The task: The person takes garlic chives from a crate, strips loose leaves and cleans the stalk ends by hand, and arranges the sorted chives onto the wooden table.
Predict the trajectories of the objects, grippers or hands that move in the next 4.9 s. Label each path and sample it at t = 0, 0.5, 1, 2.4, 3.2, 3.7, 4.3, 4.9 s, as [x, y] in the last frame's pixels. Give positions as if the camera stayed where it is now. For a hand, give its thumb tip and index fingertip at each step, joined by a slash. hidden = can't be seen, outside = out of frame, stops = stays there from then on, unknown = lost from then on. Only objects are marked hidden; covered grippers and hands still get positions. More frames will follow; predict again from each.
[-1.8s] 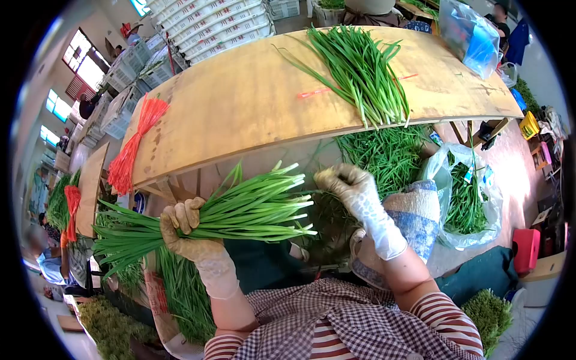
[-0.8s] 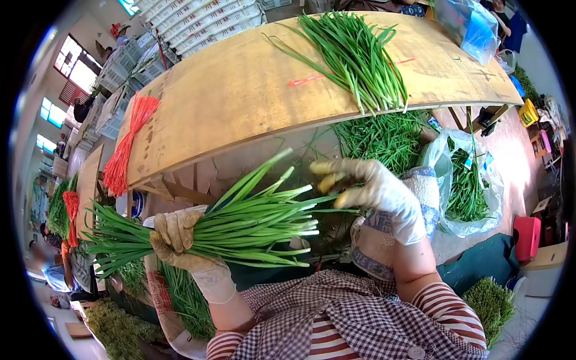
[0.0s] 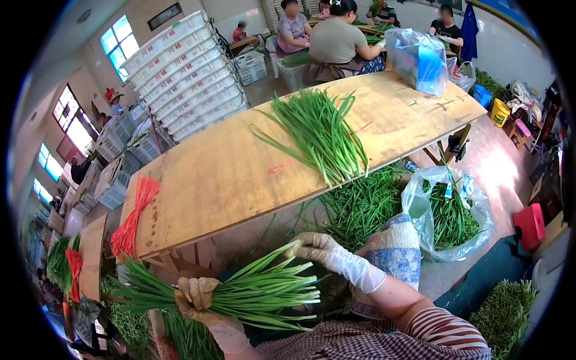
bunch of garlic chives: [227, 293] [224, 286] [218, 275] [215, 279] [216, 286] [217, 289] [193, 295] [214, 282]
left hand: [173, 289]/[188, 301] [168, 277]/[178, 288] [165, 279]/[177, 289] [167, 277]/[180, 286] [173, 275]/[185, 284] [173, 282]/[185, 288] [149, 301]/[157, 302] [243, 285]/[243, 281]
right hand: [297, 251]/[291, 250] [303, 288]/[282, 265] [312, 232]/[314, 217] [294, 250]/[294, 234] [281, 271]/[277, 265] [286, 284]/[282, 276] [328, 219]/[327, 219] [278, 295]/[273, 286]

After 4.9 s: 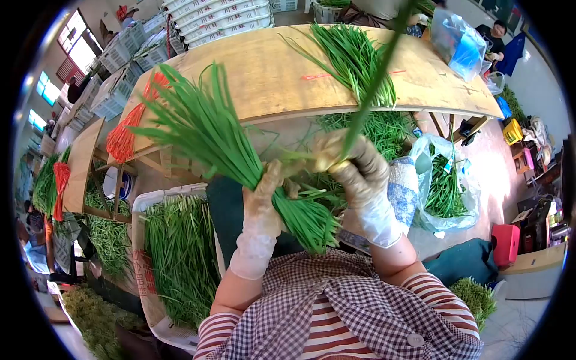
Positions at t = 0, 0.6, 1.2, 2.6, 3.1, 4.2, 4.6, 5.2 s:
bunch of garlic chives: [239, 160] [201, 147] [173, 148] [190, 155] [206, 151] [194, 152] [197, 149] [203, 147]
left hand: [274, 166]/[271, 166] [259, 147]/[247, 139] [118, 142]/[124, 143] [125, 148]/[138, 161] [152, 133]/[158, 149] [131, 139]/[140, 156] [136, 136]/[148, 157] [144, 134]/[153, 150]
right hand: [328, 171]/[324, 159] [289, 156]/[285, 149] [315, 98]/[318, 89] [310, 146]/[309, 145] [290, 150]/[288, 138] [318, 141]/[315, 134] [294, 154]/[296, 147] [279, 160]/[280, 166]

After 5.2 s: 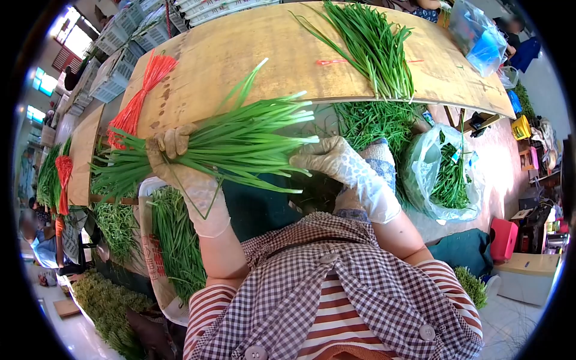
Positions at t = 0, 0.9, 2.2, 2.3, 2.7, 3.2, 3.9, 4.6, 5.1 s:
bunch of garlic chives: [214, 147] [199, 146] [212, 137] [215, 136] [207, 139] [217, 137] [216, 140] [201, 160] [180, 87]
left hand: [150, 139]/[160, 154] [139, 138]/[150, 148] [154, 138]/[165, 145] [155, 138]/[167, 142] [152, 139]/[161, 142] [162, 136]/[171, 143] [156, 138]/[165, 148] [134, 148]/[150, 166] [152, 32]/[154, 42]
right hand: [295, 160]/[295, 163] [378, 136]/[370, 130] [275, 157]/[269, 145] [263, 161]/[259, 151] [314, 131]/[311, 122] [324, 115]/[316, 114] [295, 156]/[295, 149] [329, 131]/[329, 124] [225, 155]/[231, 96]

